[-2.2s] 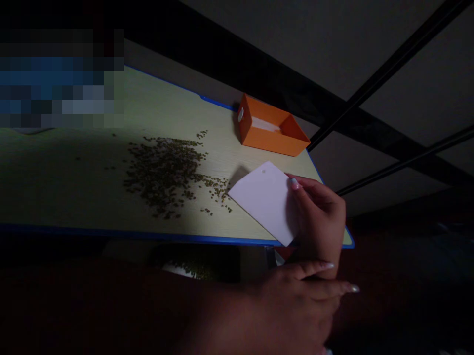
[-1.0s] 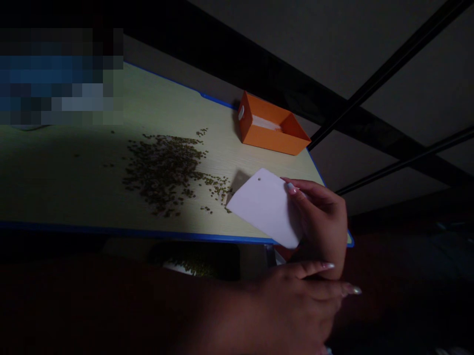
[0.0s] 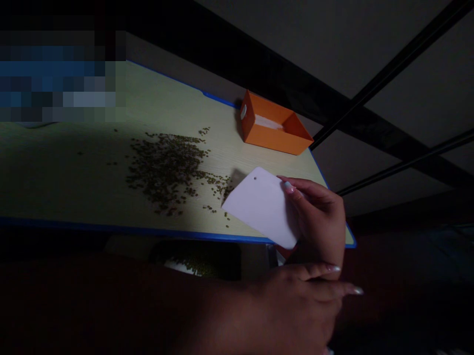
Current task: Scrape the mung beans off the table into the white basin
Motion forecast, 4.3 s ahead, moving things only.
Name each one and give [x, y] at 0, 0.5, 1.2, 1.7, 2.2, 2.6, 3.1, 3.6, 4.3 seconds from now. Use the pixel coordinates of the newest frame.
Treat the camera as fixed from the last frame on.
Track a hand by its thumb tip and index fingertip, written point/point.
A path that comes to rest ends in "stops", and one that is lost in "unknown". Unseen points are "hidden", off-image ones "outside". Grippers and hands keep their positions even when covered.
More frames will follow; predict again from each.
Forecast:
white plastic scraper: [262, 205] [253, 204] [251, 211] [250, 209] [274, 195] [275, 196] [270, 195] [274, 197] [273, 214]
left hand: outside/[334, 313] outside/[325, 324] outside/[326, 327] outside/[329, 326] [340, 351]/[349, 288] outside/[304, 339] outside/[272, 335] outside outside/[291, 338]
right hand: [285, 188]/[281, 182] [277, 187]/[273, 180] [272, 192]/[268, 185] [273, 190]/[272, 182] [298, 181]/[295, 177] [297, 181]/[293, 178] [293, 179]/[286, 175] [298, 182]/[293, 178] [297, 195]/[293, 192]

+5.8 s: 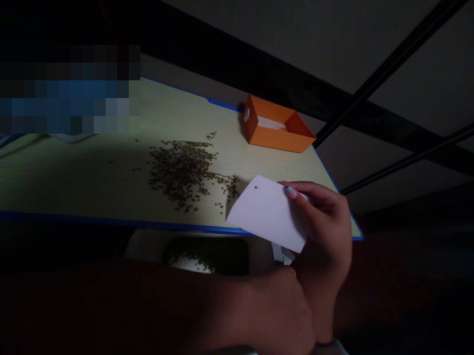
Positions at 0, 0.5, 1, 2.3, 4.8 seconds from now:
white plastic scraper: [267, 211] [259, 207] [280, 205] [258, 201] [262, 202]
right hand: [286, 192]/[285, 187] [279, 188]/[276, 184] [303, 187]/[300, 185] [280, 183]/[276, 179] [284, 185]/[280, 179]

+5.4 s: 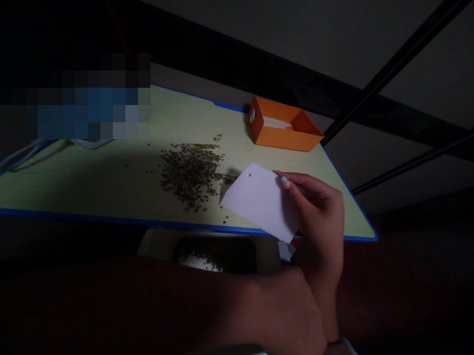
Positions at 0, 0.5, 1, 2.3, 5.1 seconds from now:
white plastic scraper: [259, 200] [251, 202] [249, 210] [254, 201] [202, 132]
right hand: [281, 183]/[277, 178] [270, 182]/[266, 176] [266, 189]/[261, 182] [267, 178]/[261, 176] [204, 122]/[212, 131]

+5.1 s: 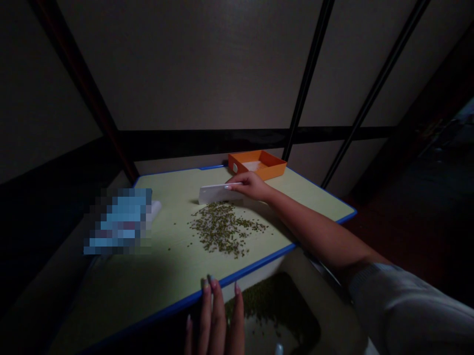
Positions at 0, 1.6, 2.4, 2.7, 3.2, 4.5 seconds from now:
white plastic scraper: [221, 194] [232, 184] [232, 184] [232, 183] [265, 177] [302, 214]
right hand: [223, 188]/[224, 191] [233, 178]/[229, 173] [234, 178]/[227, 172] [234, 179]/[227, 172] [271, 166]/[264, 156] [311, 199]/[300, 195]

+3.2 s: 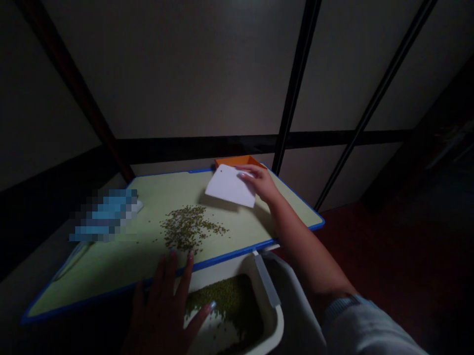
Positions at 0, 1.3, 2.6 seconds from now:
white plastic scraper: [232, 186] [261, 224] [281, 216]
left hand: [201, 296]/[191, 260] [188, 279]/[167, 258] [190, 282]/[167, 260]
right hand: [237, 176]/[233, 167] [269, 210]/[264, 205] [293, 205]/[289, 201]

